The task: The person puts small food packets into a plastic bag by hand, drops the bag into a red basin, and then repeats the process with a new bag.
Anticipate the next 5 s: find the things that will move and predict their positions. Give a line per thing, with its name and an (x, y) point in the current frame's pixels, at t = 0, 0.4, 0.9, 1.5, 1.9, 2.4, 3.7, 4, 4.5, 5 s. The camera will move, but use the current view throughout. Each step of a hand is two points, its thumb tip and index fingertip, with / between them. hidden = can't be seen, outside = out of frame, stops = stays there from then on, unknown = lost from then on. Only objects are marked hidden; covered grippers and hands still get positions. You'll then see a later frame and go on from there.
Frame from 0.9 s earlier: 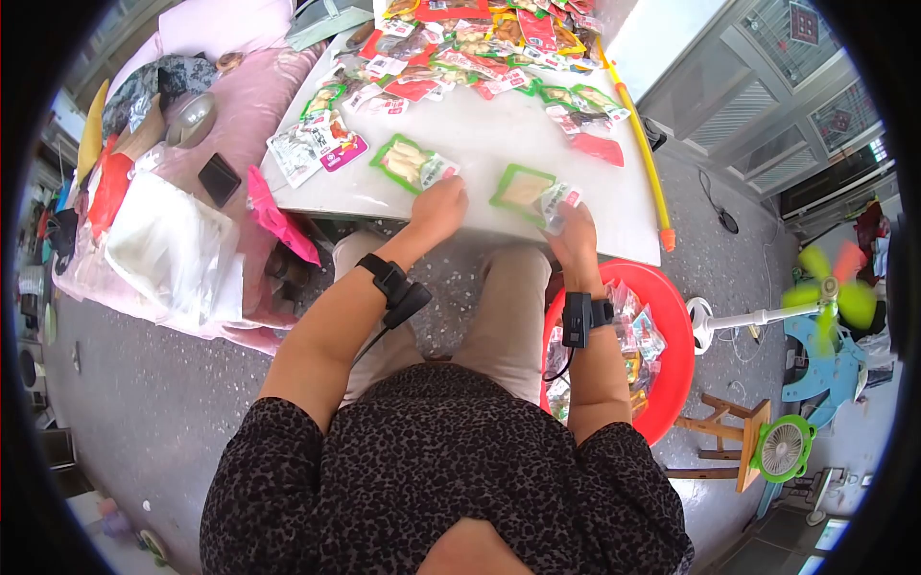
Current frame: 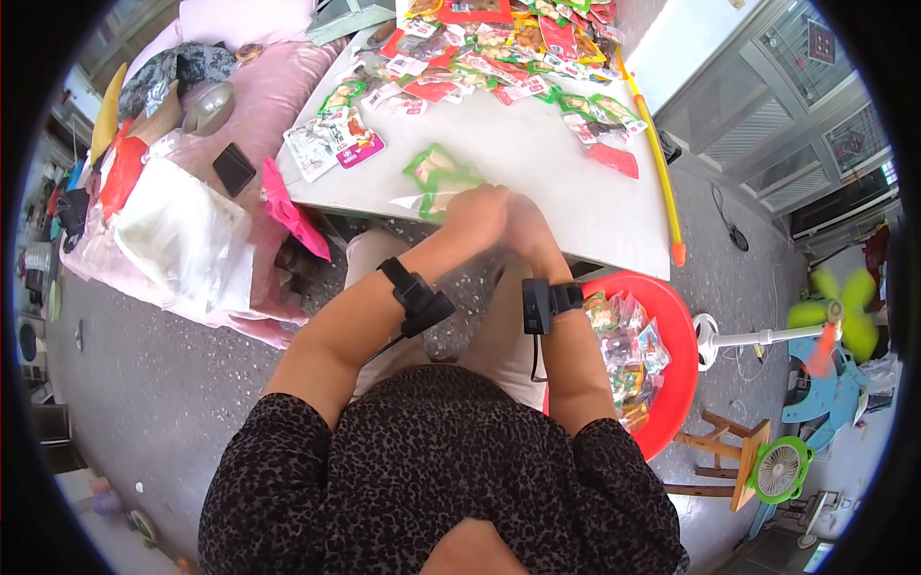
clear plastic bag: (443, 188) (436, 180) (437, 179) (442, 169) (440, 170) (432, 178) (451, 200) (451, 197) (444, 197) (437, 219)
green-edged food packet: (436, 171) (434, 159) (437, 155) (439, 147) (438, 147) (434, 155) hidden hidden hidden hidden
green-edged food packet: (450, 198) (431, 186) (432, 185) (437, 177) (436, 179) (430, 186) (427, 208) (426, 207) (415, 204) hidden
green-edged food packet: (616, 112) (616, 112) (616, 112) (615, 110) (614, 112) (609, 152) (458, 199) (460, 189) (453, 188) hidden
left hand: (504, 202)/(502, 200) (491, 203)/(496, 191) (479, 213)/(481, 207) (480, 212)/(484, 202) (480, 213)/(484, 202) (482, 215)/(478, 213) (500, 236)/(503, 225) (492, 241)/(492, 237) (462, 265)/(477, 241) (424, 184)/(435, 182)
right hand: (494, 204)/(487, 201) (486, 188)/(476, 191) (612, 151)/(612, 147) (634, 127)/(633, 128) (636, 117)/(634, 114) (635, 155)/(640, 153) (505, 223)/(498, 229) (496, 209)/(488, 207) (518, 227)/(517, 221) (548, 211)/(566, 184)

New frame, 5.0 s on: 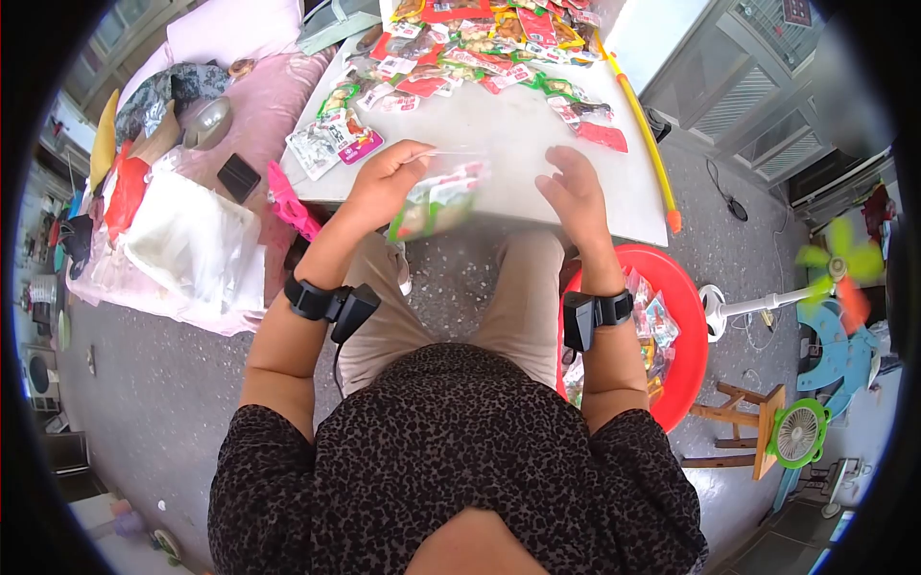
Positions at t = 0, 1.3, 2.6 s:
clear plastic bag: (437, 194) (644, 330) hidden
left hand: (424, 163)/(433, 161) (371, 257)/(372, 249) (374, 250)/(371, 241)
right hand: (538, 178)/(552, 154) (655, 331)/(656, 333) (672, 184)/(684, 177)

